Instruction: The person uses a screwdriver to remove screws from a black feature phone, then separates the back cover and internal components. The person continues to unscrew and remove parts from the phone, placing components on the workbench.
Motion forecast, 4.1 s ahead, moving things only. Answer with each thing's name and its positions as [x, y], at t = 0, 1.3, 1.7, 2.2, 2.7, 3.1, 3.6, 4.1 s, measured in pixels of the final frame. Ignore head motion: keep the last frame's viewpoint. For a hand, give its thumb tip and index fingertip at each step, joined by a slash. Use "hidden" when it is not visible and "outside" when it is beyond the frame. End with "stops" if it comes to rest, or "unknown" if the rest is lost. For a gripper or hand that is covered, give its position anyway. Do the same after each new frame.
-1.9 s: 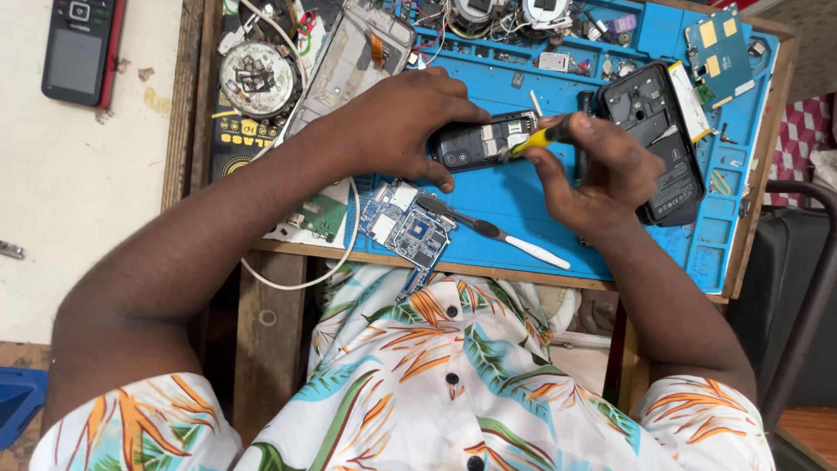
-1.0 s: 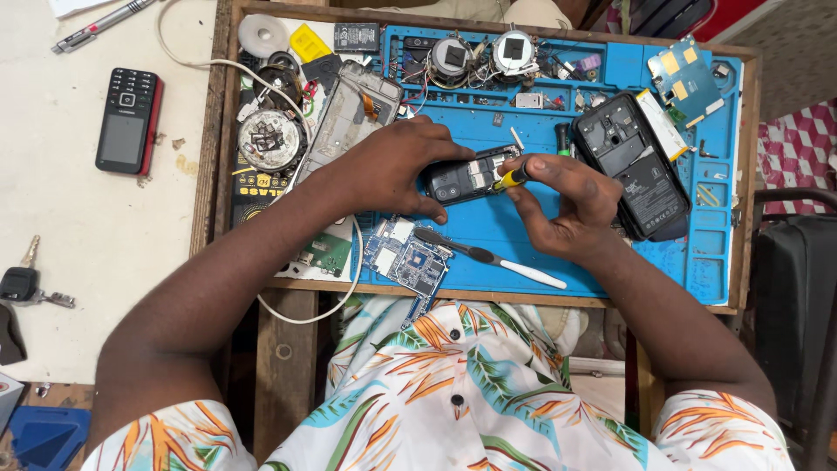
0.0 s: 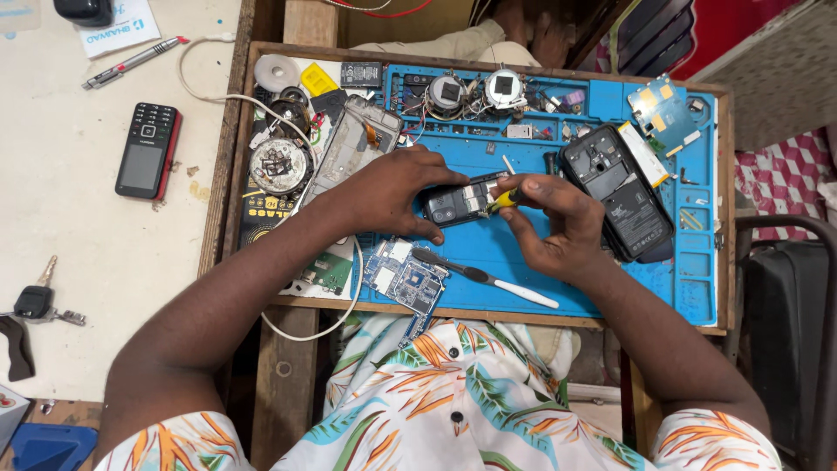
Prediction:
yellow and black screwdriver: [507, 198] [500, 202] [493, 209] [501, 193] [503, 192] [503, 191] stops
right hand: [502, 215]/[528, 181] [503, 221]/[522, 193] [486, 247]/[510, 209] [493, 226]/[525, 181] [501, 205]/[525, 170] [498, 205]/[523, 169] [501, 197]/[528, 163] [499, 199]/[520, 164]

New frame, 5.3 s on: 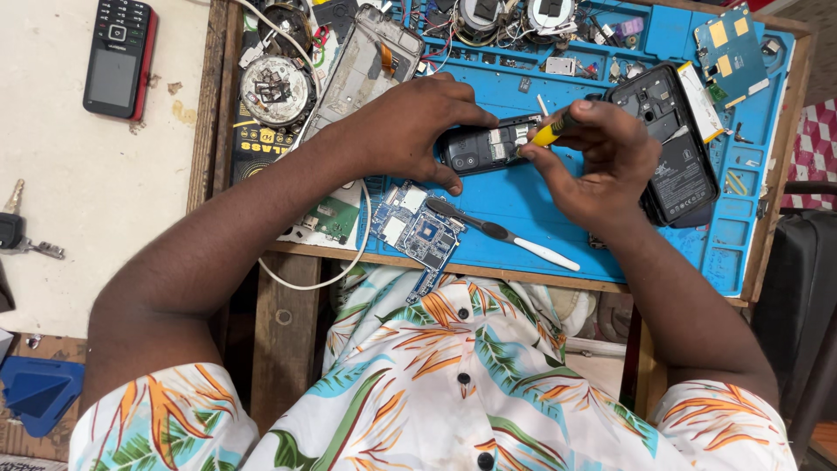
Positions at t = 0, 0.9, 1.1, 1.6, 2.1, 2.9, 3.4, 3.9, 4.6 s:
yellow and black screwdriver: [547, 135] [546, 139] [544, 140] [548, 133] [548, 136] [558, 134] [541, 151] [540, 151] [544, 146]
right hand: [531, 147]/[577, 100] [526, 160]/[568, 118] [526, 159]/[567, 122] [520, 170]/[581, 118] [535, 169]/[585, 125] [548, 150]/[610, 110] [529, 169]/[575, 137] [536, 170]/[577, 142] [523, 185]/[586, 141]

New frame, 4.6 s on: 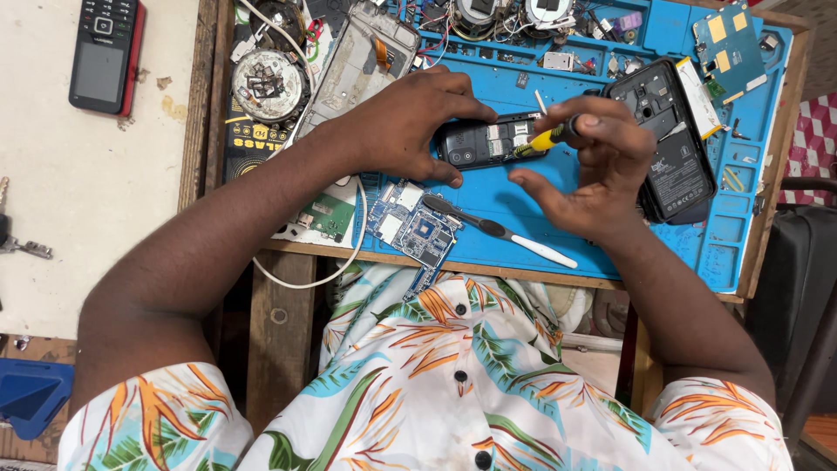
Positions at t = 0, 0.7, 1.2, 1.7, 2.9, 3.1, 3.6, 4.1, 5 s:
right hand: [523, 180]/[589, 136] [535, 166]/[580, 133] [520, 170]/[581, 121] [520, 160]/[575, 130] [510, 179]/[584, 126] [528, 160]/[590, 118] [531, 151]/[600, 111] [533, 150]/[602, 102] [537, 153]/[586, 105]

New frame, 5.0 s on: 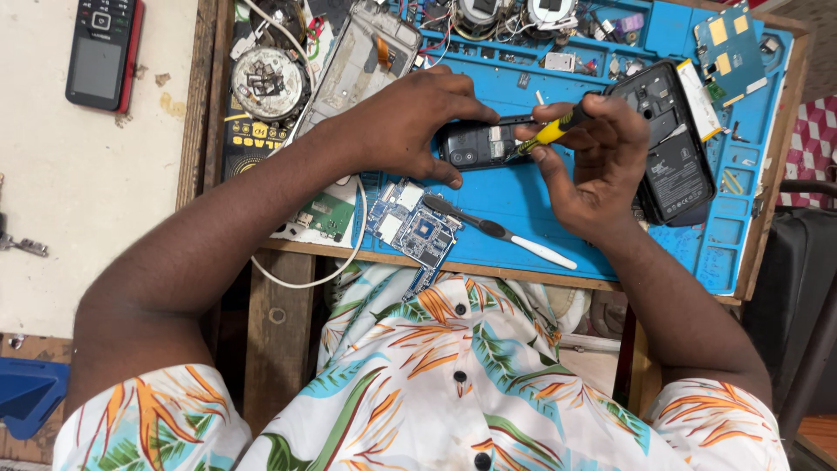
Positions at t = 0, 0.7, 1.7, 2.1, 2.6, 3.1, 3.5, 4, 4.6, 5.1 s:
black feature phone: [489, 143] [491, 143] [490, 143] [507, 143] [515, 142] [481, 110] [490, 146] [493, 148] [496, 145] [492, 154]
yellow and black screwdriver: [551, 132] [551, 133] [558, 137] [595, 129] [607, 135] [607, 130] [609, 125] [631, 113] [626, 110] [602, 118]
left hand: [451, 190]/[492, 118] [450, 190]/[491, 117] [449, 189]/[498, 115] [468, 165]/[491, 129] [466, 143]/[503, 132] [492, 96]/[499, 74] [474, 166]/[514, 119] [471, 166]/[515, 122] [477, 160]/[519, 118] [474, 171]/[516, 124]
right hand: [538, 152]/[589, 104] [526, 151]/[588, 104] [545, 154]/[603, 112] [576, 144]/[660, 102] [589, 152]/[677, 110] [592, 148]/[678, 101] [594, 144]/[683, 99] [607, 130]/[707, 94] [602, 120]/[691, 94] [585, 129]/[660, 95]

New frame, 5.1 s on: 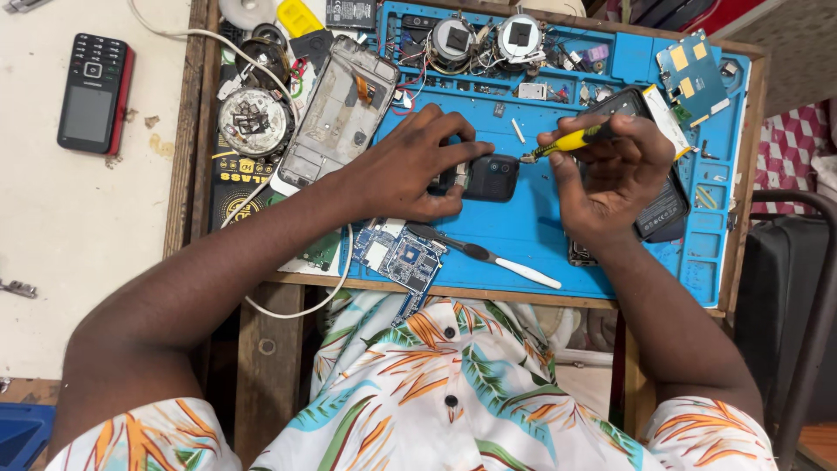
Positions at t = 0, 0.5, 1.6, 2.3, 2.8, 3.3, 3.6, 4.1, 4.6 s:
black feature phone: [471, 177] [463, 188] [478, 152] stops
yellow and black screwdriver: [569, 141] [548, 151] [532, 171] [529, 180] [524, 177] stops
left hand: [455, 194]/[492, 148] [445, 202]/[487, 172] [473, 211]/[485, 177] stops
right hand: [556, 151]/[618, 119] [537, 166]/[577, 117] [512, 192]/[560, 147] [505, 195]/[557, 166] [513, 199]/[549, 155] [512, 202]/[552, 164] [520, 194]/[549, 156] [519, 194]/[548, 155] [528, 188]/[545, 157]

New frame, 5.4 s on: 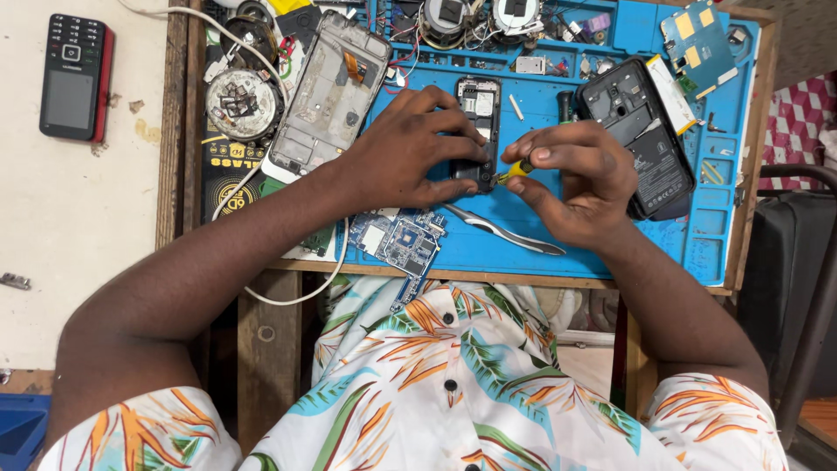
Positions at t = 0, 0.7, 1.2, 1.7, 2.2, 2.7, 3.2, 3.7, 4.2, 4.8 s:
black feature phone: [475, 135] [474, 134] [475, 134] [477, 132] [476, 133] [476, 132] [478, 131] [476, 131] [476, 142] [463, 148]
yellow and black screwdriver: [518, 169] [520, 159] [521, 161] [524, 159] [526, 153] [533, 153] [527, 154] [530, 155] [600, 116] [592, 129]
left hand: [472, 195]/[480, 160] [470, 194]/[481, 158] [471, 194]/[482, 159] [470, 193]/[481, 160] [470, 192]/[480, 157] [469, 194]/[482, 157] [469, 191]/[484, 156] [464, 199]/[484, 155] [434, 205]/[479, 163] [457, 180]/[472, 121]
right hand: [512, 185]/[537, 161] [523, 169]/[545, 132] [514, 193]/[550, 150] [509, 179]/[548, 134] [513, 171]/[552, 122] [518, 172]/[562, 126] [522, 174]/[552, 133] [513, 176]/[558, 132] [577, 130]/[672, 75] [582, 124]/[627, 115]

